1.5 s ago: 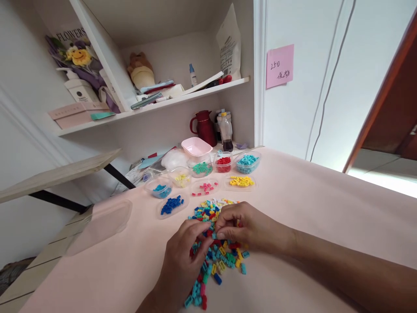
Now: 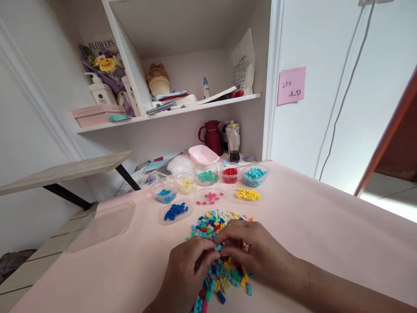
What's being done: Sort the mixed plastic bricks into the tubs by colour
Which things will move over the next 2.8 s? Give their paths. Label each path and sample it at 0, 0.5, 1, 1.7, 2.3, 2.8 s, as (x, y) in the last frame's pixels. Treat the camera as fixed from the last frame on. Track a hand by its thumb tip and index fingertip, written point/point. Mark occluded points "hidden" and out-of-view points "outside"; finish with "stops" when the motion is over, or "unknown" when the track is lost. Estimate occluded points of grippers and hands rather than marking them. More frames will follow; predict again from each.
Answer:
left hand: (216, 254)/(216, 252) (215, 255)/(216, 254) (214, 257)/(219, 255) (215, 255)/(217, 254) (216, 259)/(216, 262) (216, 259)/(216, 259)
right hand: (223, 251)/(216, 249) (226, 253)/(221, 253) (225, 251)/(221, 251) (221, 252)/(219, 253) stops

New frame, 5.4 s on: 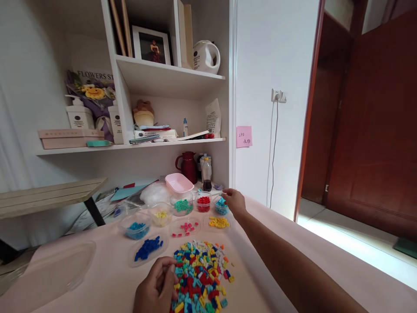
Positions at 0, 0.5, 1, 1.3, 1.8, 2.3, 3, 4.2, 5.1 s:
small turquoise brick: hidden hidden hidden hidden hidden (198, 286) (193, 280) (194, 276) (193, 272)
right hand: (222, 195)/(222, 193) (219, 237)/(218, 238) (223, 275)/(218, 273) outside/(224, 312) (225, 301)/(220, 301) (199, 280)/(199, 286) (202, 292)/(190, 283) (199, 279)/(193, 278) (198, 273)/(191, 269)

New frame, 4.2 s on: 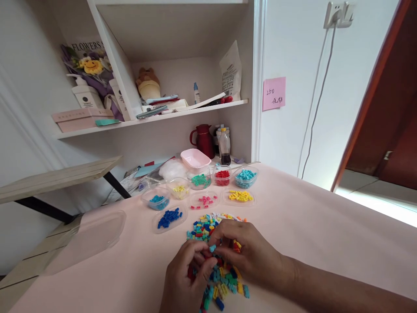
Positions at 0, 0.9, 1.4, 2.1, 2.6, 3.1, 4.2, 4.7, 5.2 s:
small turquoise brick: hidden hidden hidden hidden hidden hidden (219, 233) (214, 254) (212, 252)
right hand: (218, 252)/(211, 251) (216, 246)/(208, 242) (255, 177)/(255, 177) (253, 171)/(249, 169) (243, 222)/(235, 220) (239, 261)/(225, 272) (219, 233)/(220, 233) (211, 247)/(216, 254) (211, 245)/(217, 252)

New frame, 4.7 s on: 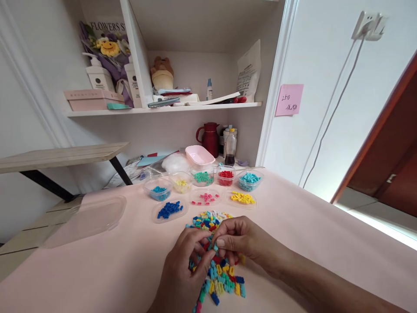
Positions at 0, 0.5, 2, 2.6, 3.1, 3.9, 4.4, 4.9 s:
pile of mixed plastic bricks: (217, 259) (217, 259) (217, 259) (217, 259) (217, 259) (217, 259) (208, 257) (211, 248)
left hand: (207, 251)/(212, 238) (212, 251)/(217, 243) (208, 245)/(212, 246) (192, 231)/(194, 234) (191, 231)/(194, 247) (192, 231)/(197, 240) (194, 231)/(199, 236) (177, 224)/(186, 230)
right hand: (215, 240)/(217, 248) (215, 239)/(218, 247) (216, 250)/(204, 247) (234, 202)/(232, 202) (249, 171)/(247, 167) (255, 298)/(250, 296) (227, 247)/(222, 256) outside

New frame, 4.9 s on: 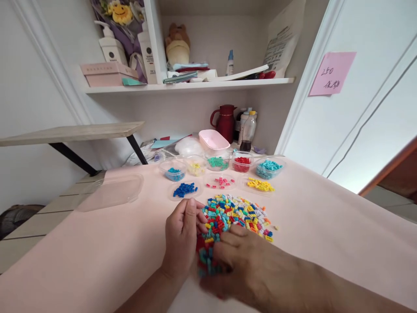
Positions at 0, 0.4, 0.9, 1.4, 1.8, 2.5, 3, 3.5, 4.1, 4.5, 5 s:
small yellow brick: hidden hidden hidden hidden hidden hidden hidden hidden hidden (246, 191) (265, 177)
left hand: (196, 200)/(204, 207) (198, 201)/(203, 207) (218, 217)/(225, 220) (222, 222)/(228, 224) (223, 223)/(228, 227) stops
right hand: (219, 289)/(209, 287) (247, 200)/(238, 204) (265, 200)/(261, 206) (261, 196)/(251, 194) (257, 204)/(246, 197) (251, 205)/(244, 204) (264, 176)/(266, 182) (273, 171)/(268, 176) (249, 201)/(241, 201) (252, 189)/(248, 191) (267, 177)/(262, 175)

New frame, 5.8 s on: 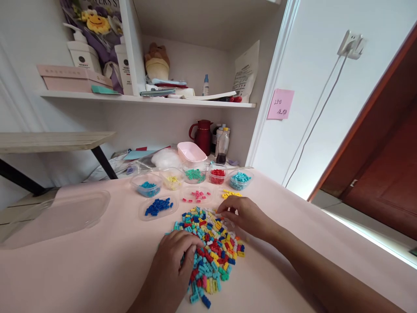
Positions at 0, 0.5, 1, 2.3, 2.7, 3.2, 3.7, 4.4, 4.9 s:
left hand: (194, 246)/(204, 250) (193, 245)/(204, 251) (192, 244)/(202, 250) (193, 234)/(197, 239) (192, 234)/(196, 239) unknown
right hand: (225, 214)/(219, 216) (226, 224)/(216, 222) (227, 230)/(218, 225) (232, 214)/(224, 216) (229, 217)/(222, 217) (239, 190)/(235, 190) (236, 194)/(229, 195) (223, 229)/(213, 226) (225, 221)/(219, 218)

